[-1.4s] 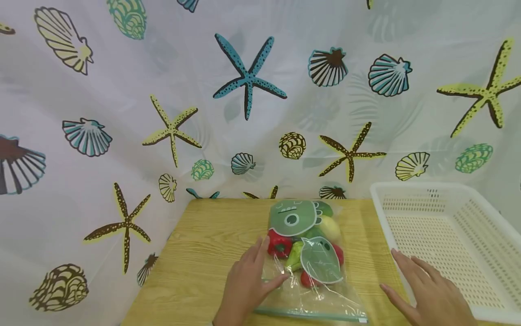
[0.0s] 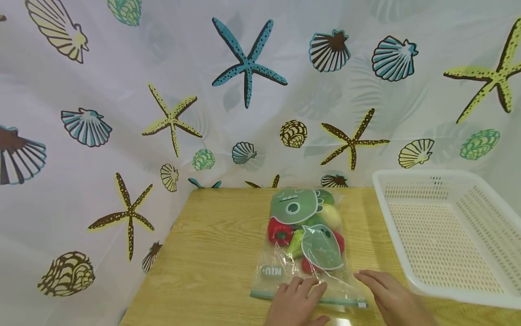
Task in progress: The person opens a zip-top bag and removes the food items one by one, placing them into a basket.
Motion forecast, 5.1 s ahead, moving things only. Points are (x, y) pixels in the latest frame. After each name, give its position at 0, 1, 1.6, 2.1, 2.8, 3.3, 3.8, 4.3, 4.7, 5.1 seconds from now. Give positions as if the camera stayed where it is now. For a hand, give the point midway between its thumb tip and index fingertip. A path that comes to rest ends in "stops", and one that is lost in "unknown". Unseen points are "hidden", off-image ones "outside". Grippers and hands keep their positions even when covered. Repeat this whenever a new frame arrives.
left hand: (326, 294) (345, 302) (350, 292) (353, 286) (347, 289) (335, 288) (316, 287) (296, 287) (284, 287) (274, 284)
right hand: (359, 276) (352, 281) (350, 283) (355, 280) (355, 283) (354, 283) (357, 281) stops

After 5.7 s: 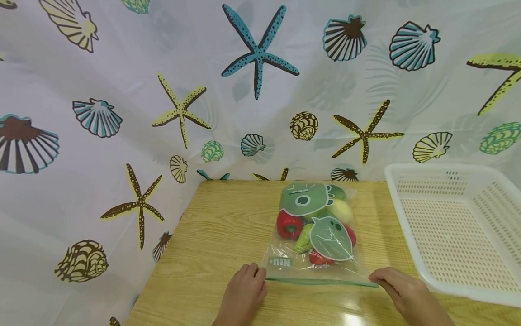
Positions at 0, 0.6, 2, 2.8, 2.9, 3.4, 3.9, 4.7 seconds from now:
left hand: (263, 275) (266, 277) (306, 268) (307, 265) (305, 260) (303, 248) (308, 238) (308, 236)
right hand: (370, 276) (370, 277) (369, 277) (370, 276) (368, 277) (370, 275) (325, 284) (305, 244)

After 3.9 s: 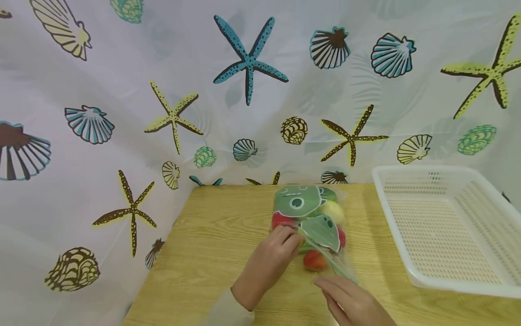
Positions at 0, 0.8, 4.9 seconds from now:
right hand: (317, 280) (298, 244) unknown

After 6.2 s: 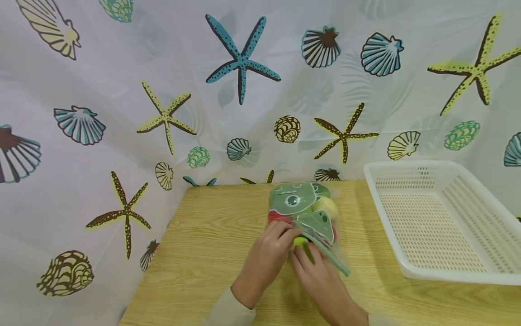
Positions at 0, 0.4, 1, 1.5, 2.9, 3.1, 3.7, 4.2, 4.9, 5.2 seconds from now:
light green pear-shaped fruit: (301, 244) (302, 274) (330, 289) (364, 269) (412, 188) (406, 184) (389, 190) (385, 190) stops
right hand: (297, 252) (300, 278) (328, 283) (360, 262) (408, 180) (403, 176) (388, 184) (382, 185) stops

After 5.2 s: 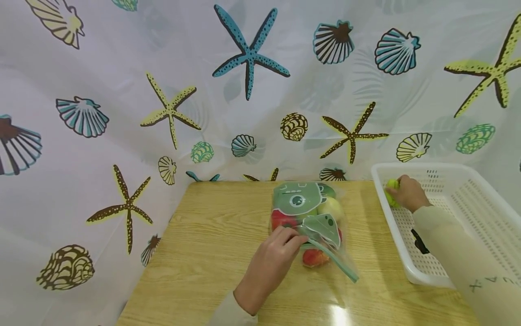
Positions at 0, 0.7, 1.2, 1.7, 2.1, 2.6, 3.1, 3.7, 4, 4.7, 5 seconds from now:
right hand: (388, 186) (384, 178) (380, 182) (375, 190) (378, 202) (373, 233) (363, 264) (340, 292) (316, 287) (303, 254) (304, 246)

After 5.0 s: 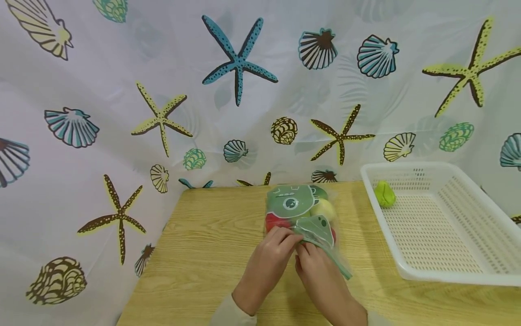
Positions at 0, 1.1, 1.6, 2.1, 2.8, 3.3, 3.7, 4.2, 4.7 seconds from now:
red-orange oval fruit: hidden hidden hidden (305, 255) (305, 255) (302, 260) (298, 264) (302, 275) (314, 290)

